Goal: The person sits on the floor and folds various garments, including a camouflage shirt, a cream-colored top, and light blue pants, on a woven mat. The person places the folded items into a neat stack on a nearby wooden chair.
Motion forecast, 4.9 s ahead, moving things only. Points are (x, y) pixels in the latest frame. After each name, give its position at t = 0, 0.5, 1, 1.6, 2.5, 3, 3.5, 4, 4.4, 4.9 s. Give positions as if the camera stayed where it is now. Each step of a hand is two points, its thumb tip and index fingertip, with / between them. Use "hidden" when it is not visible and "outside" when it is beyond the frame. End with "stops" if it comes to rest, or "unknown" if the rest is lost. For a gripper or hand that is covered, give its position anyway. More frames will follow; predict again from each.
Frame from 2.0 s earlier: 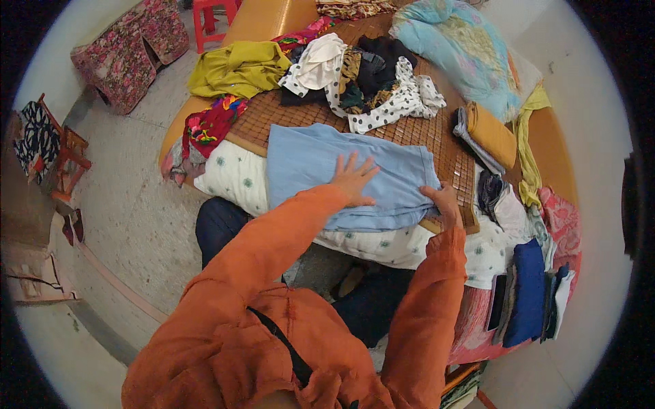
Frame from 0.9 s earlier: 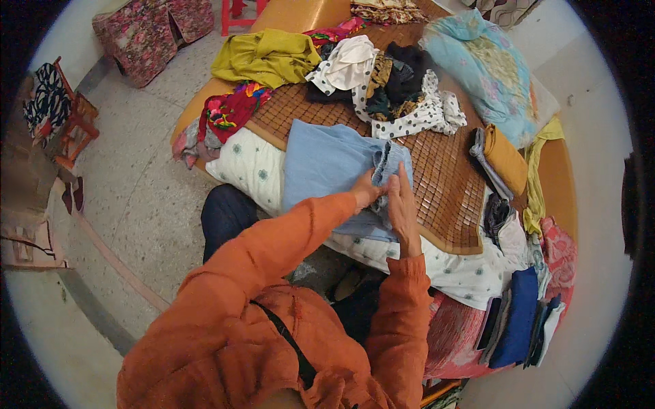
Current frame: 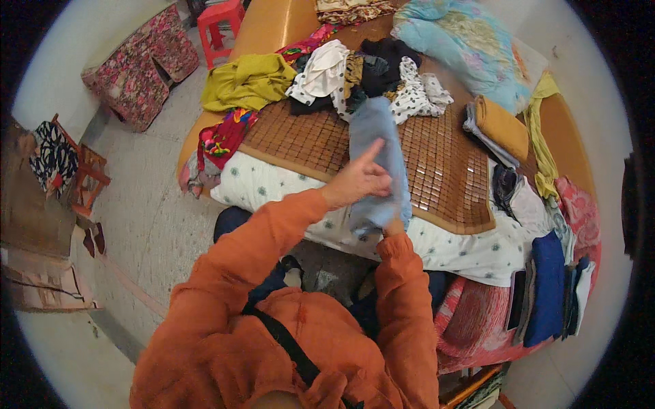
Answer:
light blue pants: (379, 164) (375, 180) (365, 176) (364, 186) (369, 189) (364, 216) (361, 215) (360, 218) (383, 201) (338, 161)
left hand: (379, 182)/(376, 149) (390, 190)/(394, 168) (388, 179)/(384, 151) (344, 203)/(333, 185) (286, 199)/(319, 200) (330, 232)/(328, 213) (320, 231)/(321, 215) (319, 232)/(322, 216) (334, 207)/(332, 192) (323, 165)/(324, 137)
right hand: (362, 185)/(367, 170) (375, 192)/(375, 180) (390, 198)/(404, 177) (373, 199)/(395, 185) (375, 211)/(378, 200) (383, 235)/(377, 224) (378, 239)/(375, 226) (378, 239)/(373, 229) (398, 222)/(396, 211) (442, 168)/(437, 169)

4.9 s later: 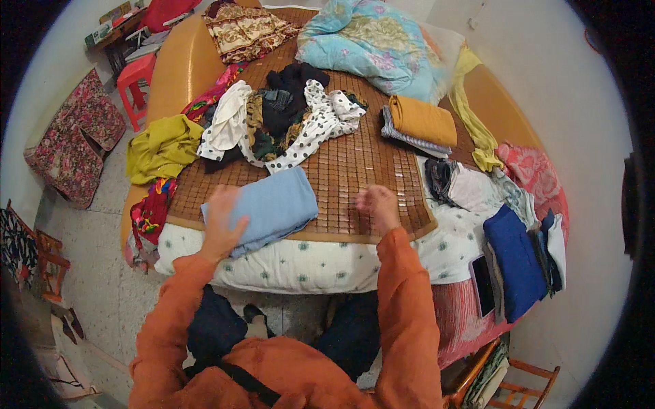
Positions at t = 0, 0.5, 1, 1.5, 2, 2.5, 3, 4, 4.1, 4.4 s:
folded mustard-yellow garment: (423, 121) (423, 121) (427, 120) (414, 135) (375, 193) stops
folded blue-and-white striped shirt: (412, 140) (412, 140) (412, 140) (412, 140) (412, 140) (419, 130) (419, 129) (278, 200) (276, 201) (280, 191)
left hand: (247, 220)/(241, 192) (276, 223)/(282, 199) unknown
right hand: (372, 186)/(367, 189) (426, 138)/(424, 143) (431, 126)/(432, 128) (427, 152)/(425, 142) (426, 179)/(426, 177) (425, 141)/(429, 148) (424, 132)/(433, 142) (285, 219)/(298, 209) (286, 218)/(299, 208) (294, 194)/(309, 180)

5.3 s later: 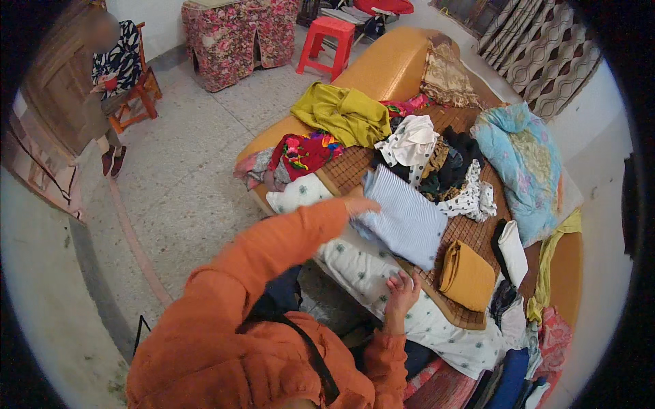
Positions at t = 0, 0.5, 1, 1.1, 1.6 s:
light blue pants: (366, 223) (275, 140) (267, 142) stops
folded blue-and-white striped shirt: (405, 217) (314, 129) (314, 132) (317, 130) (331, 135)
left hand: (377, 210)/(370, 195) (284, 116)/(283, 100) (335, 157)/(336, 136) (341, 159)/(343, 137) (392, 240)/(403, 230)
right hand: (407, 275)/(414, 272) (419, 299)/(422, 296) (433, 304)/(437, 305) (441, 305)/(446, 307) (469, 283)/(469, 281)

